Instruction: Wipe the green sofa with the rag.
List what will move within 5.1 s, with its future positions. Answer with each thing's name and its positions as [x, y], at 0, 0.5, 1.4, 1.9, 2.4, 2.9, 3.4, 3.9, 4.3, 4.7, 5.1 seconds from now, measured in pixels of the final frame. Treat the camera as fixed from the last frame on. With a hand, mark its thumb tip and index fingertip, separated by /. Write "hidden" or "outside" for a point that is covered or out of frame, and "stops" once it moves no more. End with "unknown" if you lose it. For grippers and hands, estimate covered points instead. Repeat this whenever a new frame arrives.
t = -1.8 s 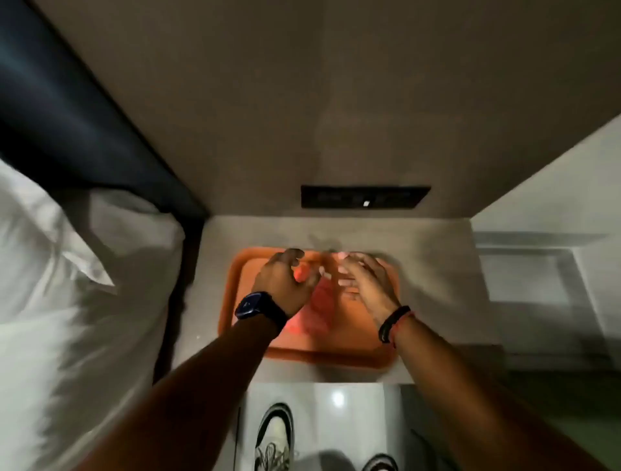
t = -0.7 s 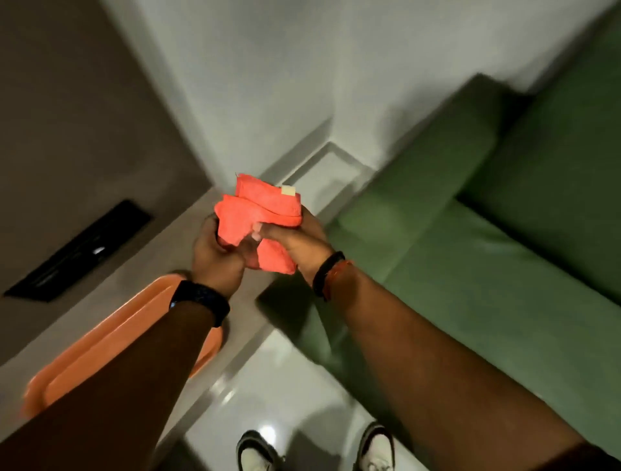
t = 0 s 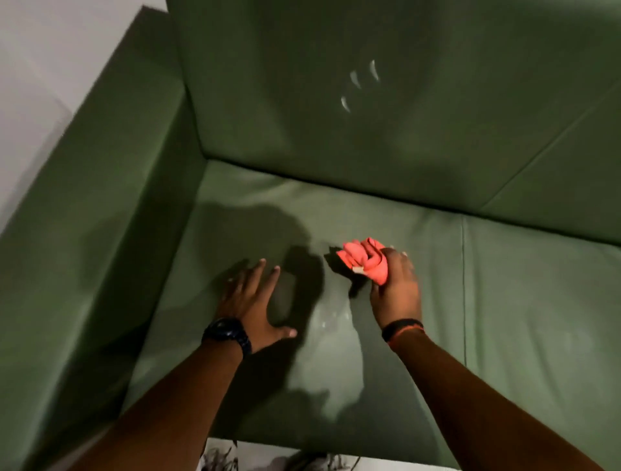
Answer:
red-orange folded rag: [364, 260] [333, 304] [333, 363] [333, 397] [411, 112] [352, 99] [363, 67] [364, 80] [427, 147] outside outside
left hand: [296, 331]/[276, 263] [294, 350]/[271, 277] [295, 350]/[271, 282] [296, 350]/[268, 285] [319, 149]/[300, 50] [303, 112]/outside [305, 112]/outside [301, 113]/outside [326, 116]/outside [614, 153]/outside outside
right hand: [375, 280]/[376, 249] [341, 337]/[326, 296] [351, 380]/[322, 357] [333, 397]/[321, 399] [422, 134]/[414, 95] [347, 122]/[328, 105] [359, 86]/[339, 71] [363, 100]/[344, 97] [442, 154]/[410, 145] outside outside

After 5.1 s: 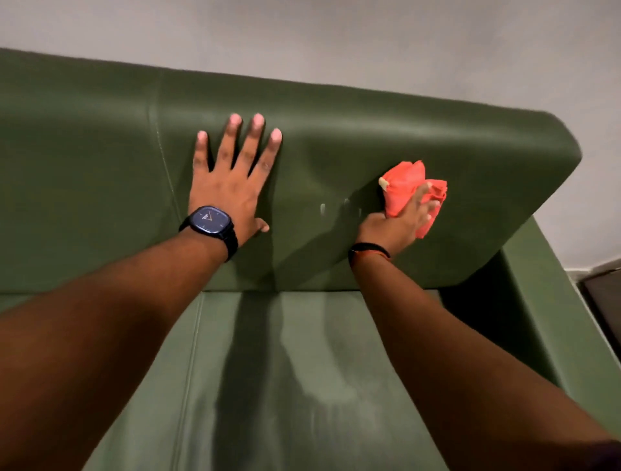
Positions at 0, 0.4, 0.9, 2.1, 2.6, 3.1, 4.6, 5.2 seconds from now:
red-orange folded rag: [412, 196] [354, 207] [331, 208] [295, 414] [298, 440] [347, 449] outside outside
left hand: [264, 231]/[273, 133] [259, 224]/[269, 137] [256, 228]/[268, 146] outside/[249, 382] outside/[244, 386] outside/[245, 387] outside outside
right hand: [383, 225]/[431, 191] [334, 239]/[365, 192] [311, 223]/[323, 194] [281, 457]/[279, 410] outside/[283, 437] outside/[343, 439] outside outside

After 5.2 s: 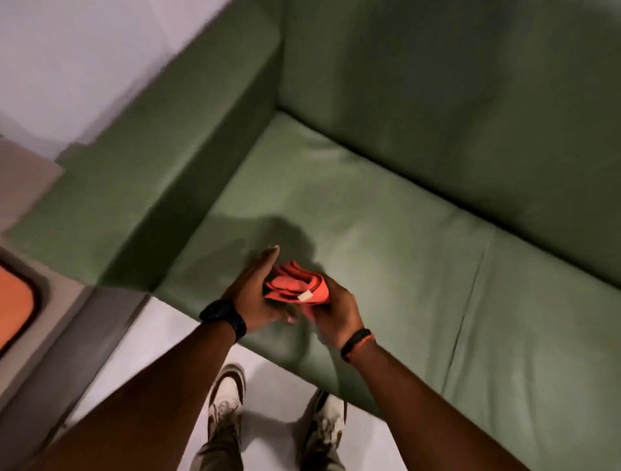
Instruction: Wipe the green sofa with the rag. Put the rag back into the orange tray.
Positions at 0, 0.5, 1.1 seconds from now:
red-orange folded rag: [297, 287] outside outside
left hand: [299, 312]/[282, 255] outside outside
right hand: [305, 303]/[305, 277] outside outside

